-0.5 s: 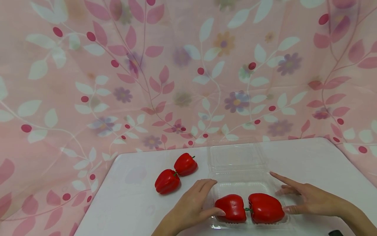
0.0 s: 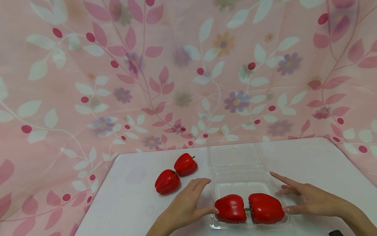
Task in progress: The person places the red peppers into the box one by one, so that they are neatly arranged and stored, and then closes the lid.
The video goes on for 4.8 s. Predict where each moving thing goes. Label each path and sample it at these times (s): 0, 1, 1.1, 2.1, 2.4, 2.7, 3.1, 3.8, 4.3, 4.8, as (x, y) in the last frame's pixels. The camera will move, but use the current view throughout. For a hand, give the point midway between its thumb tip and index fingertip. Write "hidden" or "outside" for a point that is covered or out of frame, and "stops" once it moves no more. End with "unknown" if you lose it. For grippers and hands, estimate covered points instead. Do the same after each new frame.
left hand: (214, 197) (196, 192) (195, 191) (180, 185) (176, 183) (173, 181) (168, 181) stops

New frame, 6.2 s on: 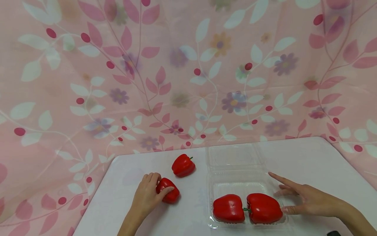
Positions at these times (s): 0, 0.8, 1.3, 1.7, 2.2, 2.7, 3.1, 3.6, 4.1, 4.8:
red bell pepper: (168, 190) (168, 191) (169, 192) (171, 192) (178, 191) (184, 189) (191, 186) (199, 184) (208, 182) (221, 180)
left hand: (166, 186) (166, 192) (166, 193) (169, 193) (176, 191) (182, 189) (187, 186) (195, 183) (204, 181) (218, 180)

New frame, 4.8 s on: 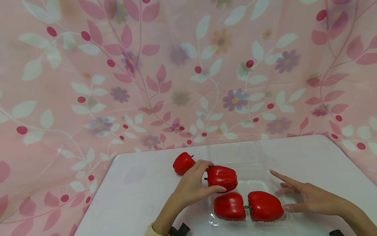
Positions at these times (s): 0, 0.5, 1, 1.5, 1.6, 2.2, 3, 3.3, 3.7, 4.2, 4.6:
red bell pepper: (222, 178) (229, 178) (235, 177) (242, 177) (243, 176) (252, 178) (256, 180) (255, 181) (251, 182) (253, 182) (257, 183)
left hand: (219, 178) (226, 179) (232, 178) (239, 177) (240, 177) (250, 181) (255, 183) (255, 181) (246, 182) (247, 183) (250, 188)

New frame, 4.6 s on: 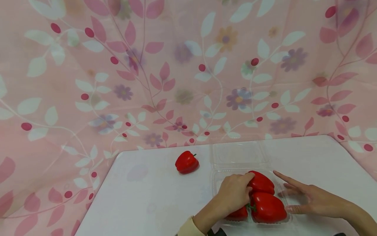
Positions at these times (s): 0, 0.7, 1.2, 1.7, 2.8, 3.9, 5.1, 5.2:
left hand: (253, 188) (254, 191) (254, 191) (242, 180) (217, 171) (200, 162) (194, 161) (194, 161)

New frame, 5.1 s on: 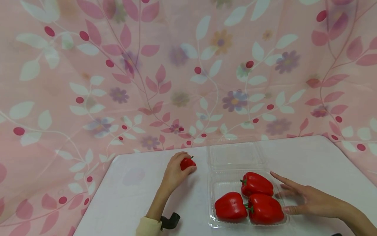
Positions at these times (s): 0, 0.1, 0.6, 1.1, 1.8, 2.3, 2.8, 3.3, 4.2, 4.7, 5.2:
red bell pepper: (187, 164) (187, 164) (186, 164) (186, 164) (187, 164) (187, 166) (186, 169) (185, 169) (186, 169) (189, 170) (193, 170)

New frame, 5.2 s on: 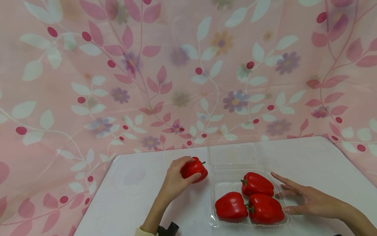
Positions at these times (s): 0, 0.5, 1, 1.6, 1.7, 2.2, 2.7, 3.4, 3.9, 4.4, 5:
red bell pepper: (194, 170) (197, 170) (201, 171) (208, 172) (210, 173) (214, 174) (218, 174) (222, 176) (225, 177) (227, 179) (229, 181)
left hand: (196, 169) (199, 169) (203, 169) (210, 171) (212, 172) (217, 173) (221, 173) (225, 176) (229, 178) (231, 180) (232, 184)

